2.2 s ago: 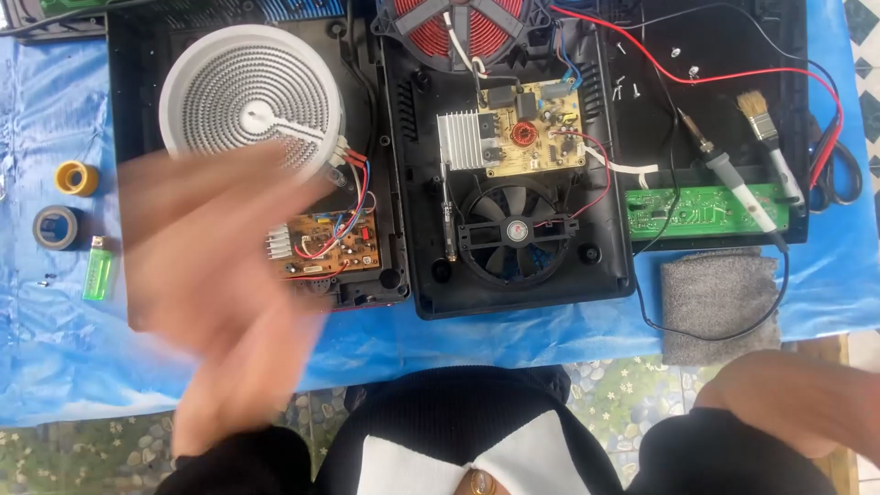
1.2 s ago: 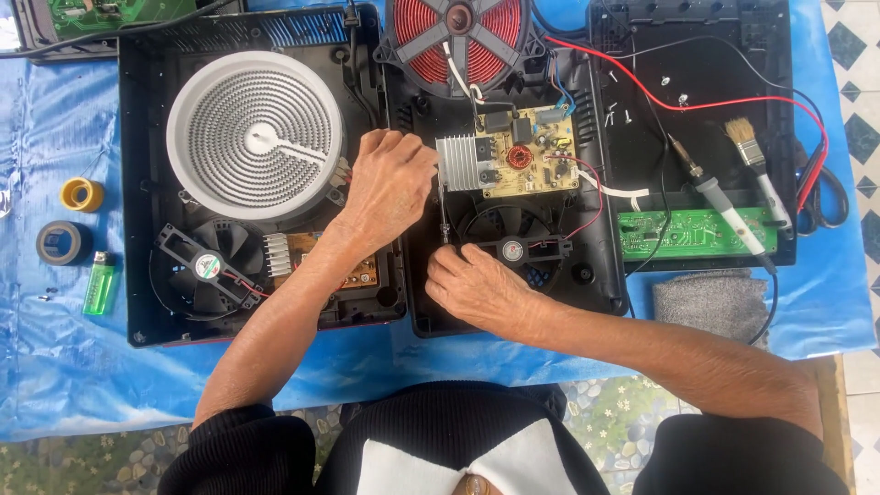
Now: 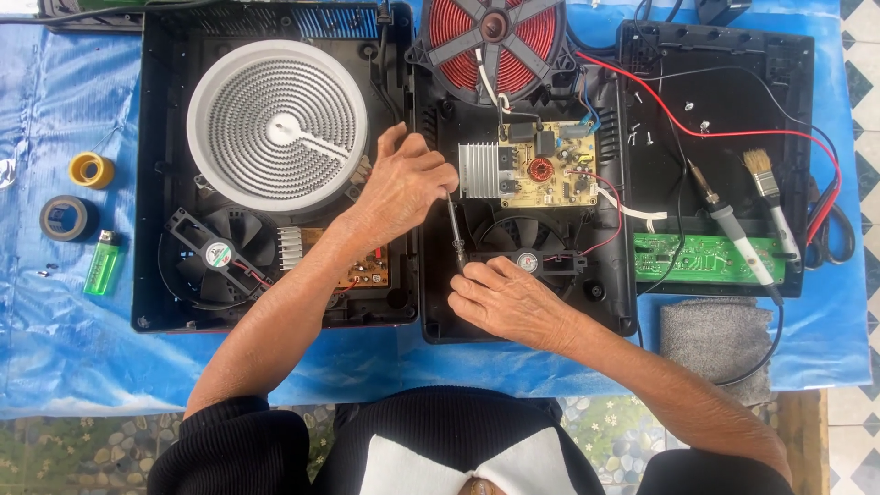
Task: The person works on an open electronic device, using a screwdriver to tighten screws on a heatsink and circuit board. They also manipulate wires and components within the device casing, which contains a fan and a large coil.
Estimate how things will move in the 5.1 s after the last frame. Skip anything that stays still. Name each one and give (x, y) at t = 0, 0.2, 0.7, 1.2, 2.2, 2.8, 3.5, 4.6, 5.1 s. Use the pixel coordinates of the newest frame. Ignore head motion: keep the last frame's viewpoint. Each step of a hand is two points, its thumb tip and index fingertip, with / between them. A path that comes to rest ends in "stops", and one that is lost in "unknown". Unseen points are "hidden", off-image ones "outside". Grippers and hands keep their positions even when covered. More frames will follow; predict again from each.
clear-handled screwdriver with brass cap: (457, 237) (456, 235) (452, 220) (509, 202) (472, 196) (472, 170) (493, 183) (483, 197) (483, 191)
left hand: (445, 188)/(442, 190) (451, 193)/(443, 197) (427, 163)/(430, 166) (460, 187)/(465, 188) (450, 177)/(446, 182) (451, 182)/(455, 178) (428, 180)/(438, 180) (433, 180)/(440, 184) (442, 183)/(450, 180)
right hand: (457, 302)/(454, 294) (462, 300)/(454, 288) (477, 301)/(461, 293) (514, 214)/(515, 191) (477, 204)/(492, 190) (464, 173)/(484, 161) (474, 179)/(490, 171) (475, 194)/(482, 193) (472, 187)/(486, 184)

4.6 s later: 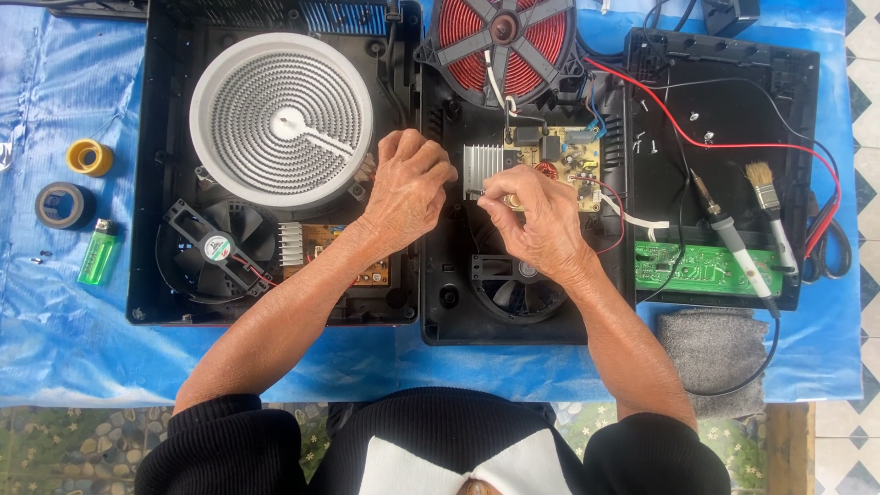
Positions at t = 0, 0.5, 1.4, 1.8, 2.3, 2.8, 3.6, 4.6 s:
clear-handled screwdriver with brass cap: (500, 199) (499, 194) (501, 175) (491, 170) (493, 165) hidden hidden hidden
left hand: (440, 180)/(447, 183) (450, 183)/(458, 180) (500, 197)/(476, 184) (498, 204)/(473, 190) (496, 196)/(477, 186) (486, 197)/(462, 194) (434, 287)/(413, 268) (427, 285)/(411, 268)
right hand: (484, 195)/(491, 194) (481, 189)/(495, 185) (479, 181)/(487, 164) (476, 180)/(475, 165) (474, 168)/(493, 155) (482, 202)/(496, 194) (470, 187)/(485, 193) (475, 204)/(488, 206)

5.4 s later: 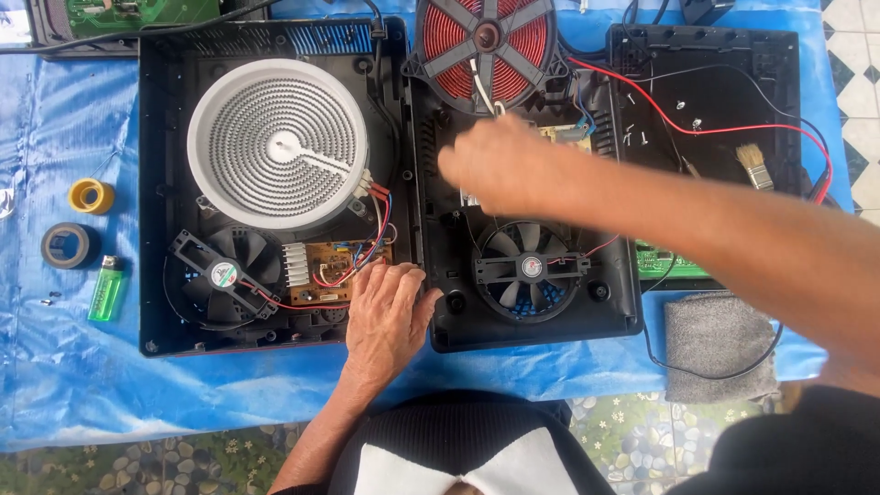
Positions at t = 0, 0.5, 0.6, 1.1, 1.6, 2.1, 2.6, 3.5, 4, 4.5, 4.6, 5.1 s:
left hand: (440, 289)/(423, 277) (439, 289)/(421, 277) (439, 289)/(422, 277) (442, 289)/(423, 278) (441, 289)/(423, 279) (441, 290)/(423, 279) (437, 287)/(422, 277) (446, 289)/(428, 276) (447, 269)/(437, 253) (449, 199)/(466, 162) (438, 192)/(468, 150) (481, 206)/(470, 200)
right hand: (483, 180)/(482, 179) (480, 188)/(502, 195) (477, 174)/(503, 183) (473, 200)/(478, 205) (491, 180)/(506, 189) (480, 201)/(496, 206) (494, 152)/(495, 167) (463, 180)/(472, 184) (500, 205)/(496, 203) (491, 181)/(489, 184) (497, 180)/(501, 177) (500, 201)/(480, 168)

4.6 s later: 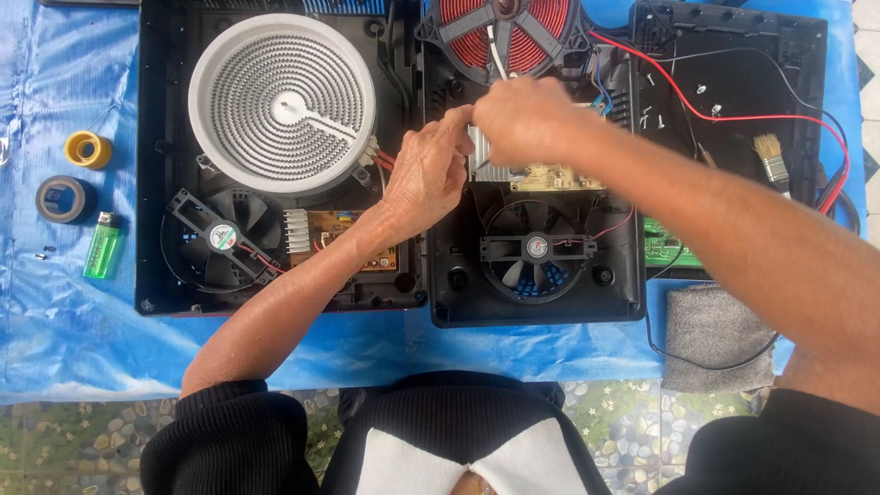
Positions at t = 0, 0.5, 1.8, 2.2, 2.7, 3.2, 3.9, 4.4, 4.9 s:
left hand: (444, 164)/(477, 120) (487, 181)/(477, 174) (469, 163)/(458, 180) (465, 160)/(457, 178) (453, 162)/(452, 176) (476, 165)/(456, 181) (475, 164)/(455, 183) (482, 166)/(472, 170) (466, 175)/(459, 177)
right hand: (505, 154)/(510, 151) (507, 175)/(489, 140) (490, 160)/(491, 155) (486, 158)/(494, 156) (493, 154)/(505, 169) (501, 164)/(519, 171) (494, 165)/(492, 168) (439, 164)/(446, 172) (487, 172)/(499, 174)

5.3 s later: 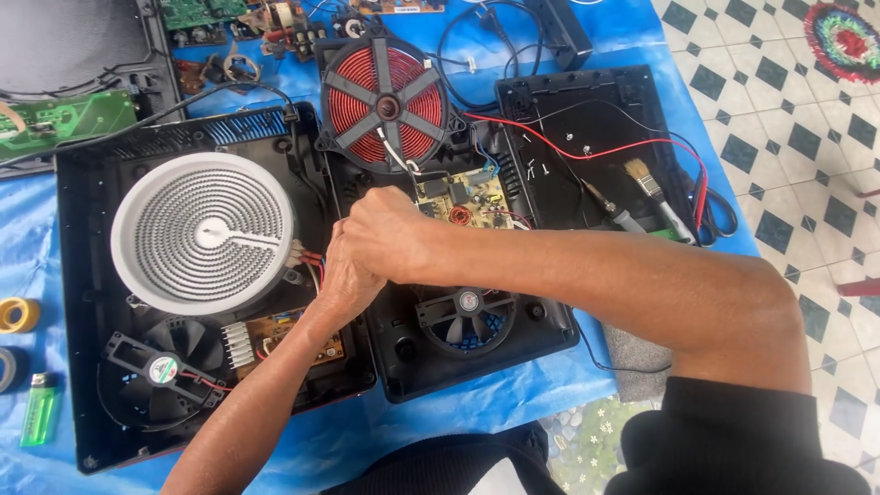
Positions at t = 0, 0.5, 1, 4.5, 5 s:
clear-handled screwdriver with brass cap: hidden (399, 219) (648, 239) hidden hidden
left hand: (386, 255)/(386, 245) (406, 246)/(392, 252) (398, 247)/(403, 245) (431, 246)/(425, 233) (427, 245)/(422, 237)
right hand: (372, 246)/(373, 244) (382, 237)/(392, 232) (646, 225)/(638, 225) unknown

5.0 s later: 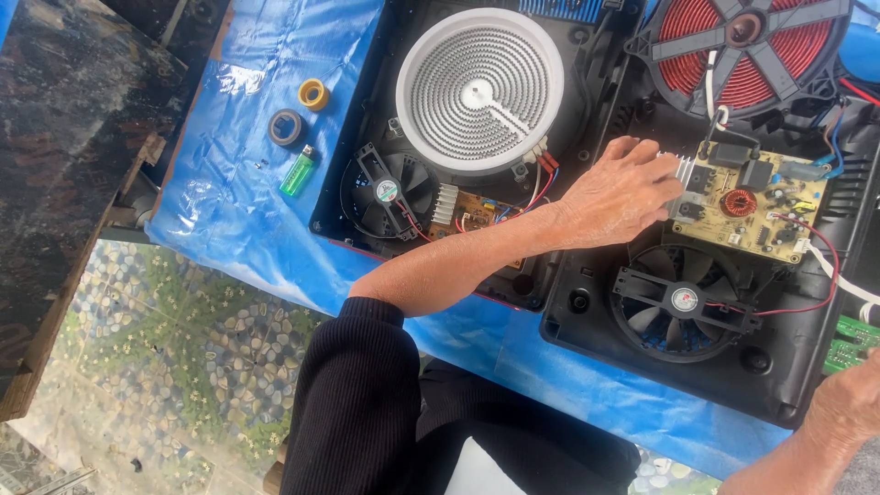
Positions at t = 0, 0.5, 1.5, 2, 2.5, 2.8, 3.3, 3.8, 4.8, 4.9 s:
clear-handled screwdriver with brass cap: hidden hidden (873, 317) outside (870, 273) (866, 227) (871, 259) (869, 261) outside (875, 237)
left hand: (660, 208)/(664, 196) (655, 203)/(656, 195) (647, 215)/(645, 198) (647, 214)/(644, 200) (653, 182)/(649, 175) (641, 190)/(648, 169) stops

